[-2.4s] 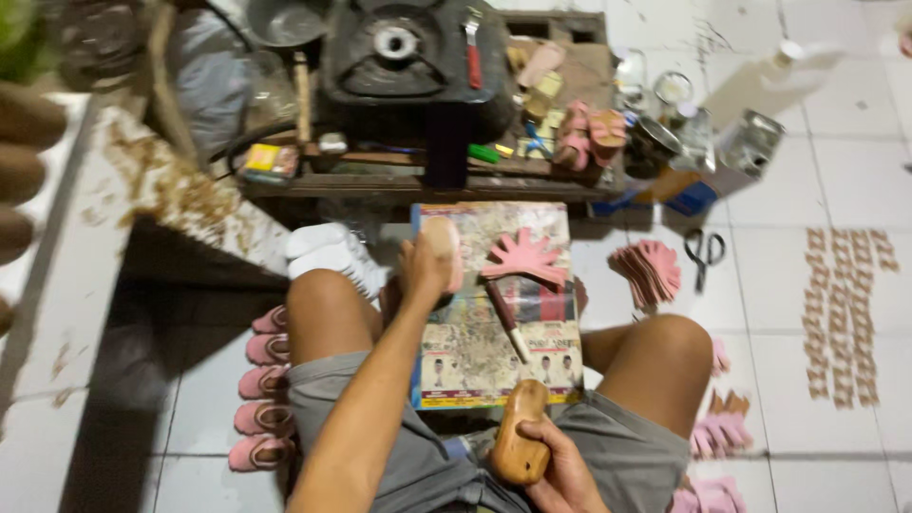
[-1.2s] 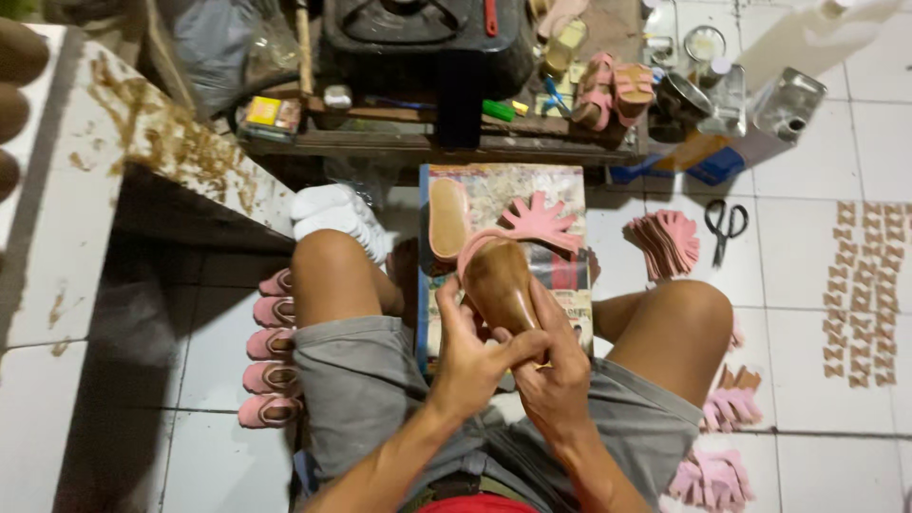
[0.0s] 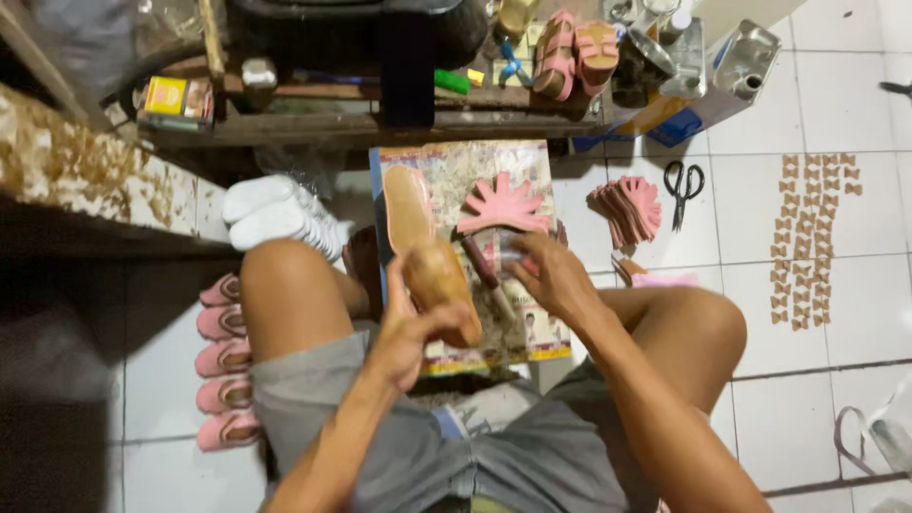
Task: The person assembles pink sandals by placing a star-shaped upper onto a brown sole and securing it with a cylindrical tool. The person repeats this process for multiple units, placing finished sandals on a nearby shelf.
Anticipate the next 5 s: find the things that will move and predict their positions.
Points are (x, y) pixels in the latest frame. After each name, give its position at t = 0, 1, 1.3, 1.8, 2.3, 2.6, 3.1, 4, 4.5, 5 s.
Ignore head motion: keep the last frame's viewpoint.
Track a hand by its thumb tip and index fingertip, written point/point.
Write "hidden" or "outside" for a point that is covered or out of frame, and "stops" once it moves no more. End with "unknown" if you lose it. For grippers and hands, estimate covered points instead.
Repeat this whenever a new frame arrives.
wooden shoe last: (442, 292) (527, 248) (515, 234) (540, 307) (535, 326) (510, 311) (503, 430) outside outside outside
pink star-shaped sandal upper: (504, 208) (506, 191) (660, 112) (615, 297) (607, 318) (571, 314) (511, 383) outside outside outside
left hand: (465, 316)/(427, 249) (546, 282)/(520, 209) (541, 245)/(510, 194) (572, 390)/(522, 239) (569, 414)/(524, 266) (533, 348)/(488, 245) (527, 476)/(514, 346) outside/(510, 464) outside/(457, 498) outside/(476, 501)
right hand: (508, 269)/(511, 241) (520, 196)/(519, 197) (678, 145)/(664, 133) (541, 359)/(584, 324) (539, 374)/(582, 344) (544, 376)/(567, 334) (531, 405)/(538, 383) outside/(494, 459) outside/(481, 497) outside/(482, 505)

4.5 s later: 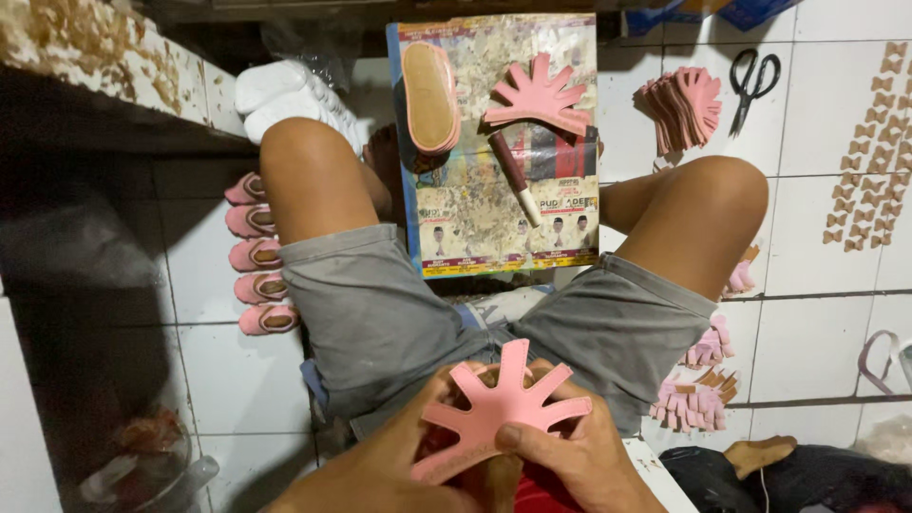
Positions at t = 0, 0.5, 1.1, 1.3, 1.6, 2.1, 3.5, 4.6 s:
wooden shoe last: (499, 456) (494, 460) (490, 468) (489, 466) (490, 468) (490, 467) (466, 495) (492, 494)
pink star-shaped sandal upper: (502, 409) (501, 405) (500, 407) (500, 408) (500, 411) (502, 416) (444, 447) (503, 442)
brown sole with pink edge: (484, 370) hidden hidden hidden hidden hidden (454, 401) (494, 406)
left hand: (469, 458)/(472, 382) (490, 444)/(491, 386) (489, 442)/(488, 392) (488, 443)/(490, 389) (483, 448)/(490, 386) (483, 451)/(489, 388) (434, 475)/(434, 388) (487, 493)/(501, 411)
right hand: (509, 434)/(496, 384) (510, 435)/(497, 391) (508, 434)/(494, 383) (506, 435)/(489, 381) (507, 440)/(487, 387) (512, 446)/(490, 384) (501, 451)/(490, 452) (505, 482)/(473, 409)

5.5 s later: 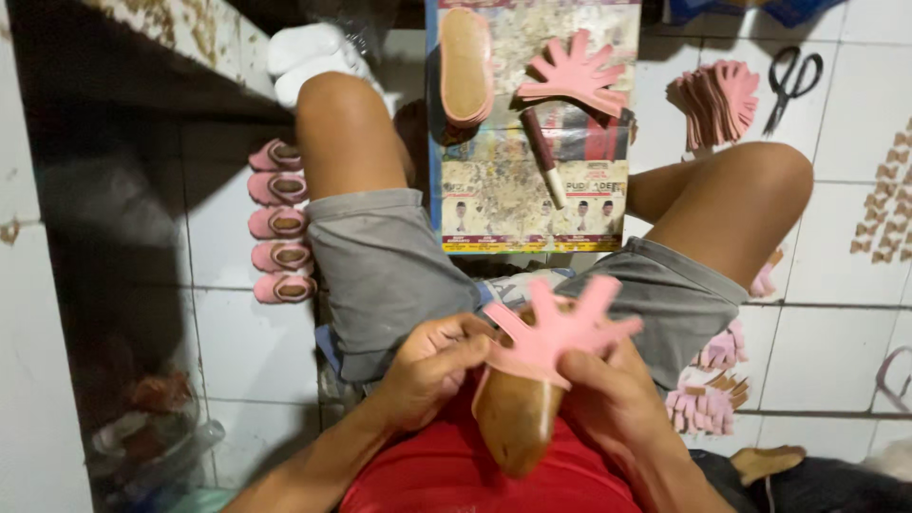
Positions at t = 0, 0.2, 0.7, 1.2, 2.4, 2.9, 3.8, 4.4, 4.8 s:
wooden shoe last: (519, 403) (506, 364) (516, 302) (505, 314) (552, 459) (530, 440) (483, 264) (505, 282) (513, 436)
pink star-shaped sandal upper: (549, 339) (523, 300) (518, 247) (513, 255) (598, 416) (555, 402) (458, 205) (490, 220) (528, 385)
brown sole with pink edge: (480, 393) hidden hidden hidden (580, 380) (560, 358) hidden hidden (518, 347)
left hand: (480, 344)/(490, 346) (465, 316)/(478, 313) (471, 280)/(483, 279) (460, 277)/(470, 273) (530, 395)/(542, 387) (515, 417)/(544, 303) (443, 206)/(432, 189) (479, 221)/(473, 207) (516, 386)/(511, 346)
right hand: (571, 352)/(541, 297) (539, 321)/(516, 257) (531, 241)/(506, 242) (521, 269)/(503, 227) (625, 443)/(581, 378) (561, 444)/(561, 334) (472, 330)/(518, 249) (498, 343)/(536, 284) (591, 323)/(563, 284)

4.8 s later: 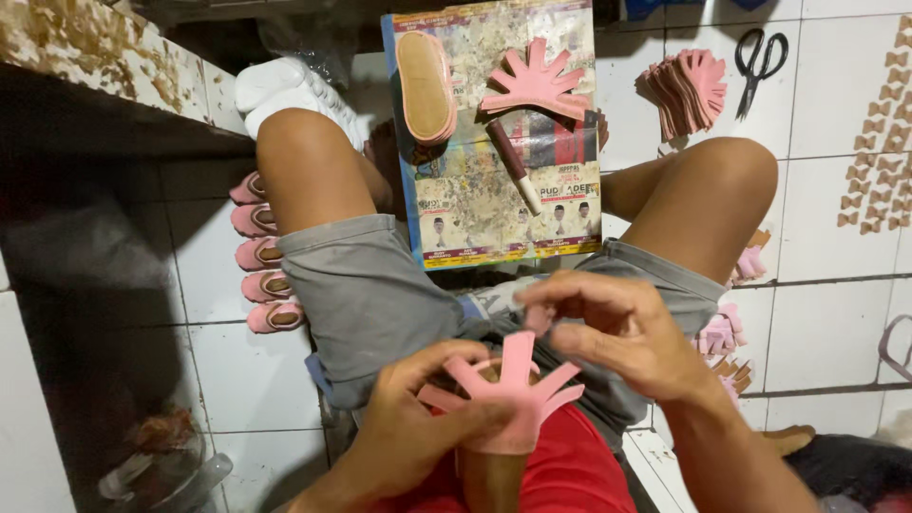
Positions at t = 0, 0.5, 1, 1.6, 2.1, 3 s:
wooden shoe last: (494, 456) (490, 465) (490, 472) (494, 477) (501, 489) (484, 477)
pink star-shaped sandal upper: (506, 402) (509, 422) (510, 430) (514, 438) (531, 497) (497, 483)
brown sole with pink edge: (493, 365) (488, 383) (489, 391) (489, 397) (486, 411) (481, 437)
left hand: (493, 405)/(487, 364) (498, 437)/(500, 385) (497, 447)/(497, 385) (503, 453)/(504, 395) outside/(506, 457) (475, 502)/(472, 439)
right hand: (557, 337)/(529, 299) (506, 352)/(519, 361) (513, 368)/(515, 373) (545, 398)/(530, 384) (568, 485)/(556, 457) (559, 444)/(514, 416)

